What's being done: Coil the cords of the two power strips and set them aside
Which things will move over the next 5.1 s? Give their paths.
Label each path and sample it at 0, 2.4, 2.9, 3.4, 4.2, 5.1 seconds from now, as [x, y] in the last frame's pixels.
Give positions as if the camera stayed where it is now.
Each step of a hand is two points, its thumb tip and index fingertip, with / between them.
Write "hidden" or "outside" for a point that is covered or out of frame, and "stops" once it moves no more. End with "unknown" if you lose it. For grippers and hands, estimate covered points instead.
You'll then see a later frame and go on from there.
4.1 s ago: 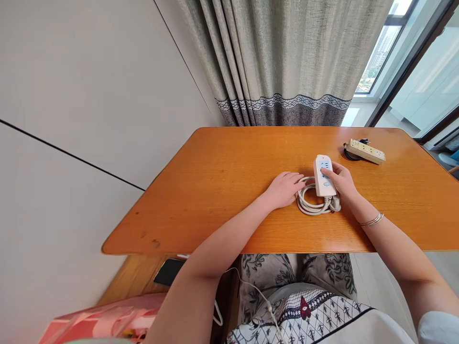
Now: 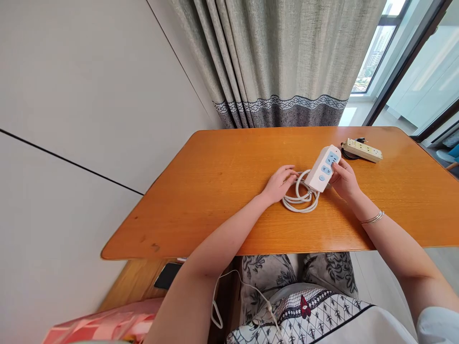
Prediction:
white power strip with blue sockets and white cord: [323, 168] [426, 171] [426, 172] [422, 173] [415, 175] [417, 177]
left hand: [295, 176]/[298, 176] [209, 157]/[197, 149] [222, 160]/[214, 155] [225, 163]/[221, 160] unknown

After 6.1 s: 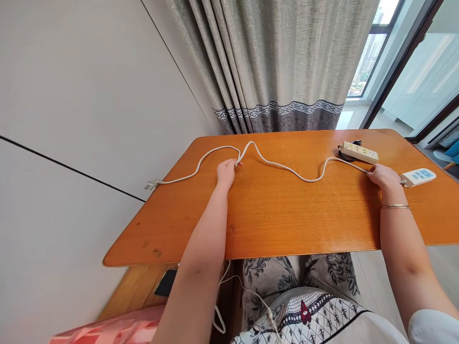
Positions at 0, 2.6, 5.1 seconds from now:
cream power strip with black cord: [360, 152] [303, 160] [432, 191]
right hand: [369, 176]/[367, 174] [304, 188]/[305, 158] unknown

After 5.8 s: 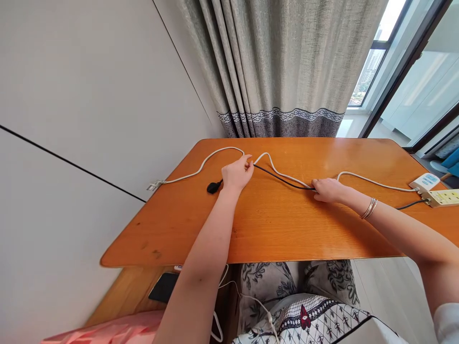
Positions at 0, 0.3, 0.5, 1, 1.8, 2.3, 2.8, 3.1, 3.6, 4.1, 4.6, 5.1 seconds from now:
white power strip with blue sockets and white cord: [425, 183] [426, 184] [416, 186] [339, 199] [341, 184] [318, 182] [303, 186] [286, 169] [262, 139] [262, 153] [292, 149] [298, 173]
cream power strip with black cord: [443, 198] [447, 198] [444, 199] [398, 199] [354, 204] [327, 203] [294, 216] [287, 190] [281, 166] [273, 164] [285, 168] [300, 179]
left hand: [251, 163]/[250, 156] [277, 180]/[270, 154] [289, 190]/[283, 155] [277, 173]/[286, 162] [321, 181]/[313, 192] [305, 187]/[303, 198] [287, 170]/[283, 177] [269, 135]/[266, 152] [235, 112]/[246, 128] [234, 117]/[244, 133] [267, 121]/[271, 141] [284, 157]/[302, 165]
right hand: [317, 193]/[314, 188] [316, 173]/[318, 174] [306, 164]/[317, 172] [310, 68]/[297, 108] outside [414, 12]/[401, 38] [415, 68]/[394, 84] [357, 122]/[363, 127] [318, 154]/[316, 155] [318, 156]/[316, 155] [303, 178]/[313, 181] [338, 146]/[327, 162]

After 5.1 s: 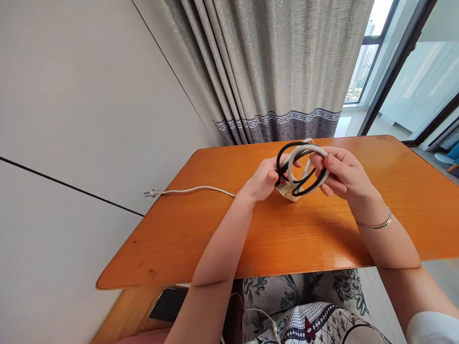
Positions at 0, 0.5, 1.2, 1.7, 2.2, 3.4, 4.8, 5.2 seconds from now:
white power strip with blue sockets and white cord: [285, 187] [302, 188] [289, 192] [292, 193] [302, 195] [296, 201] [283, 212] [282, 210]
cream power strip with black cord: [290, 191] [305, 184] [304, 196] [304, 195] [309, 196] [307, 203] [305, 212] [309, 213]
left hand: [269, 170]/[295, 173] [307, 181]/[298, 187] [295, 174]/[288, 178] [296, 177]/[289, 183] [310, 176]/[305, 172] [314, 173]/[308, 177] [299, 187]/[312, 169] [294, 200]/[310, 167]
right hand: [325, 156]/[318, 171] [324, 134]/[315, 148] [304, 165]/[295, 149] [299, 168]/[297, 148] [304, 159]/[307, 148] [314, 166]/[303, 154] [322, 162]/[319, 160] [323, 167]/[321, 162]

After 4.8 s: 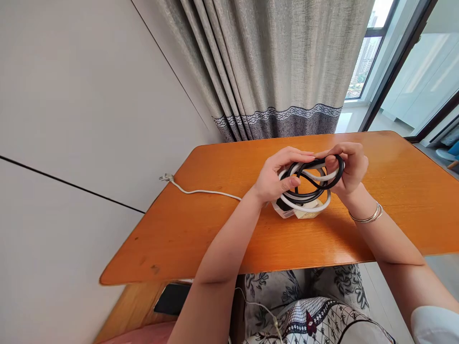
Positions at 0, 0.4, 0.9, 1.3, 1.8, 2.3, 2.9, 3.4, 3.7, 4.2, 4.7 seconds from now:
white power strip with blue sockets and white cord: [285, 208] [284, 207] [278, 211] [286, 200] [328, 168] [335, 160] [291, 223] [304, 214] [305, 195] [314, 181] [317, 185]
cream power strip with black cord: [308, 208] [312, 209] [310, 214] [316, 205] [341, 182] [352, 177] [320, 212] [335, 201] [334, 195] [335, 189] [339, 188]
left hand: [302, 183]/[314, 164] [297, 196]/[312, 163] [289, 154]/[296, 171] [287, 147]/[297, 141] [274, 188]/[278, 182] [255, 158]/[254, 159] [303, 161]/[297, 154] [321, 189]/[310, 153] [322, 196]/[312, 150] [333, 198]/[314, 157] [334, 192]/[307, 168]
right hand: [325, 158]/[321, 155] [326, 162]/[324, 157] [320, 166]/[319, 163] [343, 141]/[338, 139] [446, 106]/[429, 111] [450, 105]/[436, 110] [328, 142]/[317, 148] [342, 120]/[342, 117] [377, 111]/[367, 116] [392, 116]/[376, 119] [389, 117]/[383, 117]

